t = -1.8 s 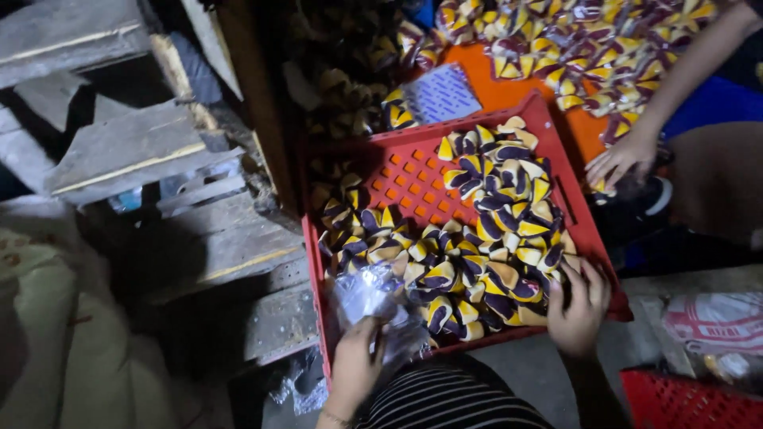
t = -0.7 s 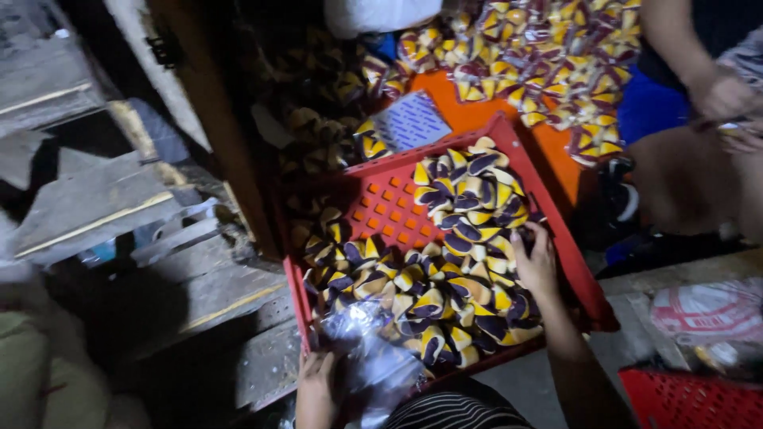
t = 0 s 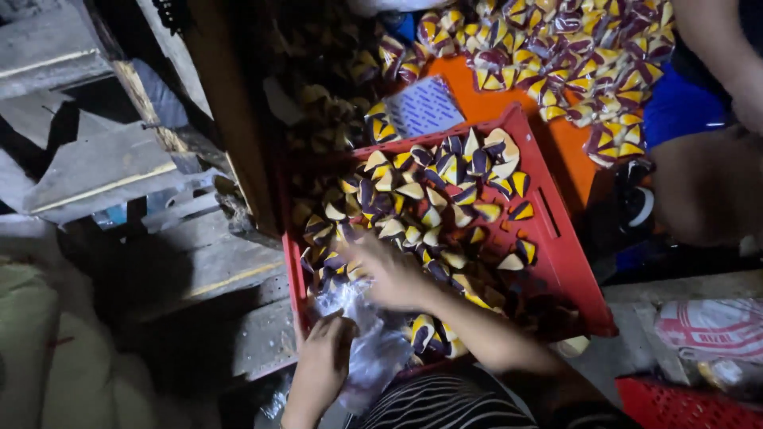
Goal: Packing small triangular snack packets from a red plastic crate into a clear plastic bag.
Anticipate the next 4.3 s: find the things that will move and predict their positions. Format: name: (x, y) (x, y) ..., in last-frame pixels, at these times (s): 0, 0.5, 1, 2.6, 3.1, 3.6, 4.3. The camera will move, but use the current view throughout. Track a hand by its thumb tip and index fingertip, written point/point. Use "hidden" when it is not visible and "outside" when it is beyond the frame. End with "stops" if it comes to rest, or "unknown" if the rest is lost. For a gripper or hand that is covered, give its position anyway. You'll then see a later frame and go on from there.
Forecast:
clear plastic bag: hidden (382, 340) (383, 343) (369, 341) (415, 333) (392, 371) (353, 357)
purple and yellow triangular snacks: hidden hidden hidden (475, 218) (419, 333) (376, 400) (346, 395)
left hand: (345, 338)/(354, 335) (355, 361)/(367, 343) (370, 351)/(366, 354) (354, 367)/(361, 326) (419, 346)/(432, 321) (388, 368)/(386, 362) (342, 359)/(342, 362)
right hand: (359, 293)/(342, 249) (409, 319)/(400, 310) (425, 332)/(410, 323) (471, 234)/(479, 212) (420, 344)/(411, 334) (437, 377)/(431, 357) (491, 211)/(488, 200)

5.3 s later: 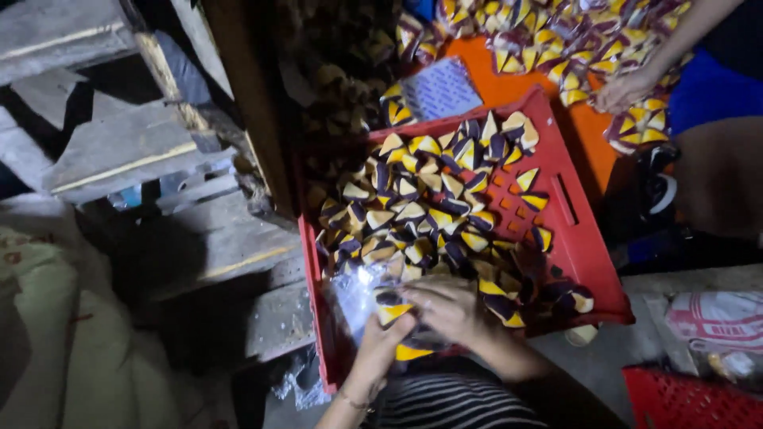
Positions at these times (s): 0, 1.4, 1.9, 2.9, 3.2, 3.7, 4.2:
clear plastic bag: (415, 322) (381, 303) (399, 290) (627, 188) (627, 188) (627, 188) hidden
purple and yellow triangular snacks: (412, 347) (387, 326) (401, 316) hidden hidden hidden hidden
purple and yellow triangular snacks: (392, 306) (356, 293) (359, 288) hidden hidden hidden hidden
purple and yellow triangular snacks: hidden hidden hidden hidden hidden (538, 202) (513, 193)
left hand: (410, 315)/(412, 301) (383, 296)/(368, 285) (380, 278)/(384, 274) (382, 344)/(381, 323) (370, 346)/(364, 302) (356, 313)/(349, 330) (344, 328)/(364, 309)
right hand: (402, 299)/(399, 289) (415, 288)/(403, 251) (461, 290)/(497, 263) (490, 265)/(472, 235) (385, 315)/(379, 314) (433, 312)/(442, 315) (514, 206)/(516, 187)

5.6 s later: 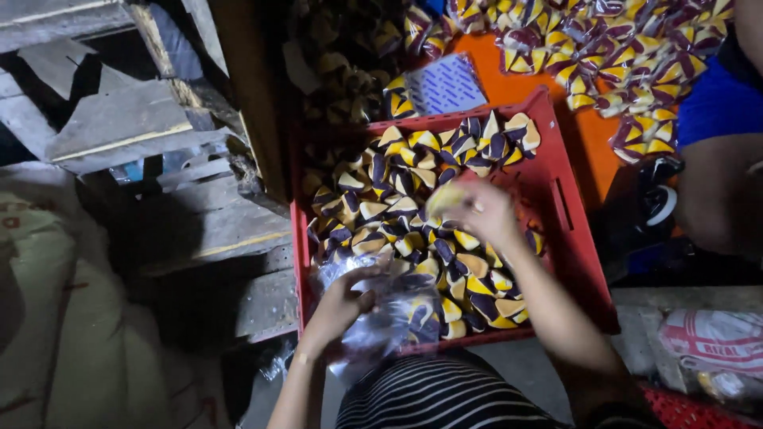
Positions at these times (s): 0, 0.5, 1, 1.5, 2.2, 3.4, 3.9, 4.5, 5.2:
clear plastic bag: (391, 312) (411, 317) (384, 304) (364, 299) (416, 293) (421, 292) (420, 307) (347, 322) (357, 307)
purple and yellow triangular snacks: (446, 201) (391, 325) (369, 319) (353, 320) (411, 323) (404, 317) (415, 333) (329, 354) (341, 328)
purple and yellow triangular snacks: hidden hidden hidden (484, 200) (418, 266) (433, 277) (412, 290) (311, 316) (322, 292)
left hand: (379, 293)/(386, 267) (393, 287)/(389, 275) (382, 294)/(381, 295) (361, 287)/(361, 286) (420, 287)/(414, 286) (410, 269)/(420, 272) (441, 295)/(435, 288) (325, 324)/(327, 311) (334, 296)/(342, 282)
right hand: (444, 209)/(453, 183) (398, 336)/(393, 313) (488, 267)/(490, 245) (484, 209)/(481, 191) (436, 276)/(434, 270) (442, 286)/(442, 267) (421, 298)/(420, 276) (478, 188)/(472, 174) (475, 202)/(494, 178)

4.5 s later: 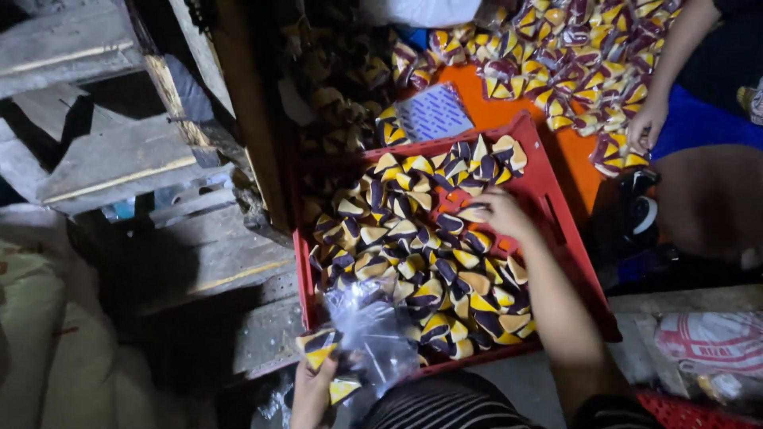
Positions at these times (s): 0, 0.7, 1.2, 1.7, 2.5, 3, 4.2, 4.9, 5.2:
clear plastic bag: (355, 352) (364, 334) (412, 310) (403, 304) (611, 203) (601, 197) stops
purple and yellow triangular snacks: (342, 386) (355, 359) (415, 337) (399, 331) hidden hidden hidden hidden hidden
purple and yellow triangular snacks: (318, 348) (329, 323) (392, 302) (359, 299) hidden hidden hidden hidden hidden
left hand: (334, 355)/(334, 341) (342, 325)/(348, 311) (411, 305)/(399, 304) (379, 310)/(390, 285) (326, 363)/(316, 336) (356, 373)/(367, 374) (356, 341)/(361, 325) (359, 326)/(354, 324) (334, 323)/(350, 320)
right hand: (472, 210)/(465, 197) (470, 223)/(486, 199) (419, 306)/(421, 278) (446, 310)/(476, 279) (628, 196)/(631, 195) (512, 293)/(516, 281) (447, 232)/(452, 191) (435, 322)/(433, 317) (484, 249)/(480, 241)

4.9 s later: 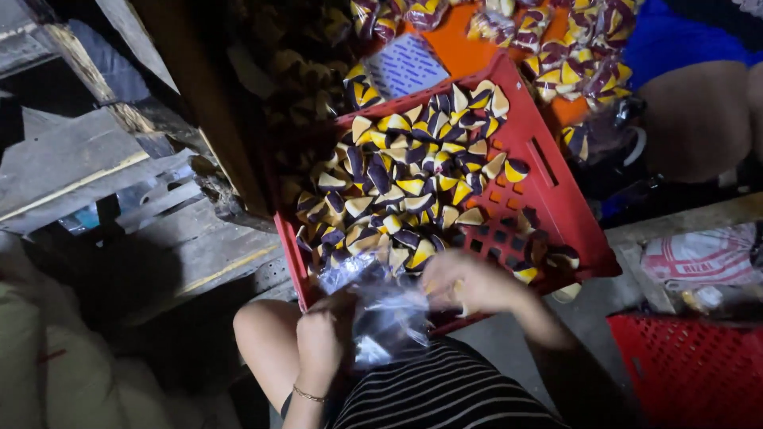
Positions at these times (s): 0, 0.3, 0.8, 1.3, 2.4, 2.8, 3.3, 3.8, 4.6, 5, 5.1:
clear plastic bag: (387, 322) (378, 329) (392, 315) (401, 312) (382, 303) (365, 308) (365, 305) (388, 301) (372, 308) (371, 303) (372, 298)
purple and yellow triangular snacks: hidden hidden (490, 193) (432, 240) (370, 330) (344, 339) (347, 326) (378, 323) (357, 342) (356, 335) (357, 324)
purple and yellow triangular snacks: hidden hidden hidden hidden (461, 186) (449, 187) (435, 199) (354, 287) (328, 299) (326, 294) (328, 283)
left hand: (359, 306)/(353, 305) (333, 308)/(349, 302) (359, 299)/(375, 285) (388, 299)/(398, 274) (362, 295)/(370, 299) (334, 304)/(338, 303) (336, 286)/(342, 281) (371, 293)/(373, 284) (338, 303)/(348, 286) (338, 297)/(351, 282) (338, 285)/(348, 271)
right hand: (437, 291)/(434, 285) (477, 208)/(471, 200) (481, 189)/(492, 184) (443, 247)/(444, 223) (448, 199)/(473, 174) (449, 202)/(446, 180) (434, 221)/(434, 197) (415, 253)/(406, 241) (484, 150)/(475, 137) (474, 154)/(475, 129) (467, 156)/(474, 130)

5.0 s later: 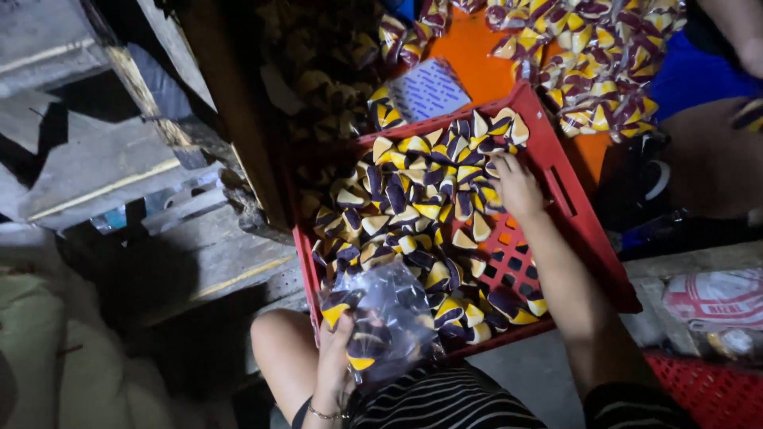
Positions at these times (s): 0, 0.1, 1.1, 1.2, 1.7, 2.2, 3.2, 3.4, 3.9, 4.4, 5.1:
clear plastic bag: (379, 324) (380, 319) (388, 284) (394, 278) (619, 160) (621, 170) (621, 170) (621, 170) (621, 170) hidden hidden
clear plastic bag: hidden hidden hidden hidden hidden (397, 320) (396, 342) (416, 340) (387, 334) (401, 335) (432, 311)
purple and yellow triangular snacks: (361, 355) (362, 343) (396, 308) (409, 309) hidden hidden hidden hidden hidden hidden hidden
purple and yellow triangular snacks: (335, 311) (337, 300) (346, 289) (357, 293) hidden hidden hidden hidden hidden hidden hidden
left hand: (347, 315)/(360, 300) (347, 303)/(358, 289) (370, 286)/(365, 265) (383, 291)/(380, 264) (386, 355)/(397, 353) (402, 344)/(393, 320) (380, 330)/(375, 326) (384, 344)/(378, 357) (347, 332)/(366, 318) (377, 333)/(386, 305) (438, 317)/(441, 311)
right hand: (489, 182)/(491, 158) (482, 184)/(491, 159) (432, 285)/(452, 257) (434, 281)/(461, 228) (650, 154)/(643, 151) (432, 310)/(422, 279) (405, 351)/(403, 331) (438, 306)/(442, 311) (482, 251)/(478, 235) (490, 211)/(498, 203) (426, 324)/(417, 310)

